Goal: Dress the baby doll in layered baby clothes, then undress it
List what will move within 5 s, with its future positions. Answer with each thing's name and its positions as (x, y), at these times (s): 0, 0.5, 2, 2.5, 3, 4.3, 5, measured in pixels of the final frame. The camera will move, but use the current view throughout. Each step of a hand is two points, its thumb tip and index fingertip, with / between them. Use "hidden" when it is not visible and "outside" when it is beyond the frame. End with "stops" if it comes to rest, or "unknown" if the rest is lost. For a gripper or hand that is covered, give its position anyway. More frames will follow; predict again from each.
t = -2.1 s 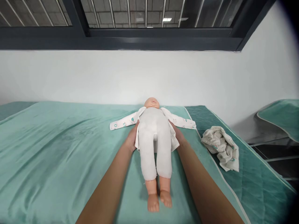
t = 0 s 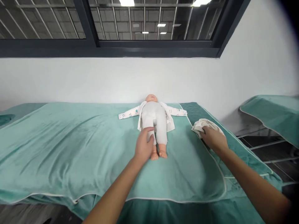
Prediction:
white printed baby pants: (206, 128) (172, 131) (162, 138) (159, 143) (156, 146) (152, 139) (155, 144)
left hand: (154, 134)/(154, 129) (178, 118)/(173, 111) (158, 101)/(155, 105) (167, 129)/(159, 133) (162, 126)/(161, 134) (153, 111)/(160, 110) (155, 115)/(166, 120)
right hand: (198, 130)/(201, 132) (185, 95)/(181, 79) (178, 104)/(177, 112) (171, 99)/(164, 115) (162, 116)/(158, 124) (158, 130)/(154, 131) (161, 134)/(157, 136)

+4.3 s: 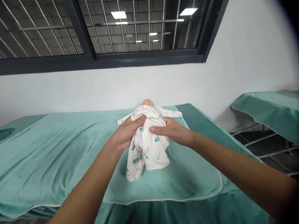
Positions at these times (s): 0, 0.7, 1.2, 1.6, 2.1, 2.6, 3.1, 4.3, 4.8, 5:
white printed baby pants: (148, 140) (152, 144) (154, 151) (158, 162) (158, 160) (158, 155) (157, 144) (151, 139) stops
left hand: (146, 115)/(153, 114) (149, 118)/(160, 122) (161, 135)/(162, 138) (164, 149)/(164, 149) (166, 149)/(166, 149) (165, 153)/(169, 144) (160, 135)/(161, 132) (148, 129)/(147, 126) (153, 134)/(153, 134) (148, 129)/(149, 130)
right hand: (151, 131)/(149, 132) (155, 135)/(153, 137) (163, 142)/(159, 142) (164, 152)/(161, 152) (168, 150)/(169, 152) (171, 144)/(170, 142) (170, 136)/(169, 135) (159, 132)/(158, 126) (153, 127)/(151, 124) (154, 127)/(152, 123)

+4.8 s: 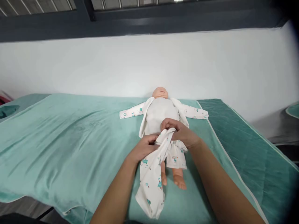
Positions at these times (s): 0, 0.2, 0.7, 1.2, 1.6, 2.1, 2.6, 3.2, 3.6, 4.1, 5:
white printed baby pants: (159, 156) (160, 153) (159, 156) (160, 154) (163, 149) (165, 150) (160, 154) (161, 151) (160, 151) (164, 149) (166, 152)
left hand: (163, 146)/(163, 143) (157, 137)/(158, 137) (154, 140)/(152, 133) (155, 130)/(149, 131) (156, 129)/(154, 129) (161, 140)/(157, 134) (152, 133)/(148, 132) (158, 138)/(153, 135) (153, 135)/(150, 134) (163, 142)/(160, 135) (160, 142)/(156, 140)
right hand: (165, 138)/(163, 131) (166, 137)/(165, 128) (164, 129)/(159, 126) (157, 135)/(154, 127) (163, 125)/(161, 122) (166, 128)/(162, 122) (160, 147)/(151, 128) (160, 136)/(157, 129) (158, 146)/(152, 139) (163, 133)/(164, 133) (162, 141)/(163, 138)

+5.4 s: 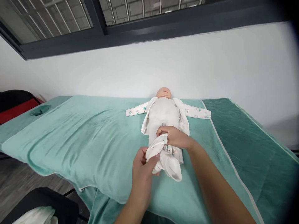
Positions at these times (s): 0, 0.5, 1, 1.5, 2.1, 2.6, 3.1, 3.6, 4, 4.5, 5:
white printed baby pants: (165, 157) (167, 170) (160, 173) (162, 173) (161, 166) (154, 147) (156, 144) (155, 145) (153, 145) (158, 144) (159, 145)
left hand: (159, 153)/(156, 155) (161, 182)/(159, 177) (147, 172)/(149, 172) (150, 166)/(158, 167) (147, 143)/(149, 155) (146, 126)/(144, 137) (143, 124)/(142, 135) (143, 124)/(142, 134) (143, 123)/(142, 134) (140, 141)/(140, 148) (138, 135)/(140, 135)
right hand: (160, 142)/(159, 139) (165, 152)/(159, 152) (160, 153)/(161, 155) (161, 153)/(165, 157) (161, 155)/(163, 153) (159, 145)/(161, 145) (161, 140)/(161, 138) (160, 140)/(160, 138) (156, 145)/(158, 144) (159, 136)/(160, 139) (163, 135)/(163, 139)

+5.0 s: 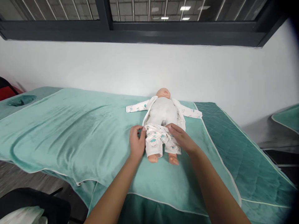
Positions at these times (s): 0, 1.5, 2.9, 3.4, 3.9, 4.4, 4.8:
left hand: (144, 128)/(144, 128) (151, 114)/(150, 108) (138, 107)/(136, 108) (130, 114)/(128, 112) (129, 119)/(130, 114) (131, 117)/(133, 114) (149, 125)/(149, 126)
right hand: (167, 128)/(166, 131) (177, 118)/(180, 112) (190, 115)/(192, 111) (199, 123)/(199, 119) (200, 126)/(198, 120) (181, 128)/(180, 127) (176, 134)/(178, 133)

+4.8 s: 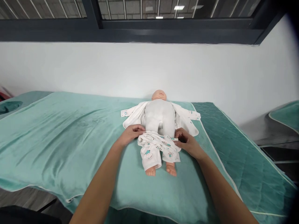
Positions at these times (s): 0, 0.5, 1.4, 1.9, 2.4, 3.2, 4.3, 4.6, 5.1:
white printed baby pants: (159, 146) (160, 144) (160, 139) stops
left hand: (145, 132)/(145, 132) (144, 130)/(142, 130) (146, 119)/(145, 120) (148, 124)/(147, 121) (148, 120)/(152, 115) (148, 120)/(152, 116) (147, 117)/(149, 113) (152, 116)/(152, 117) (150, 110)/(150, 113)
right hand: (174, 142)/(177, 139) (175, 135)/(180, 138) (172, 119)/(173, 125) (169, 127)/(171, 126) (169, 124)/(171, 120) (171, 121)/(172, 119) (172, 119)/(175, 118) (169, 122)/(173, 120) (169, 116)/(172, 118)

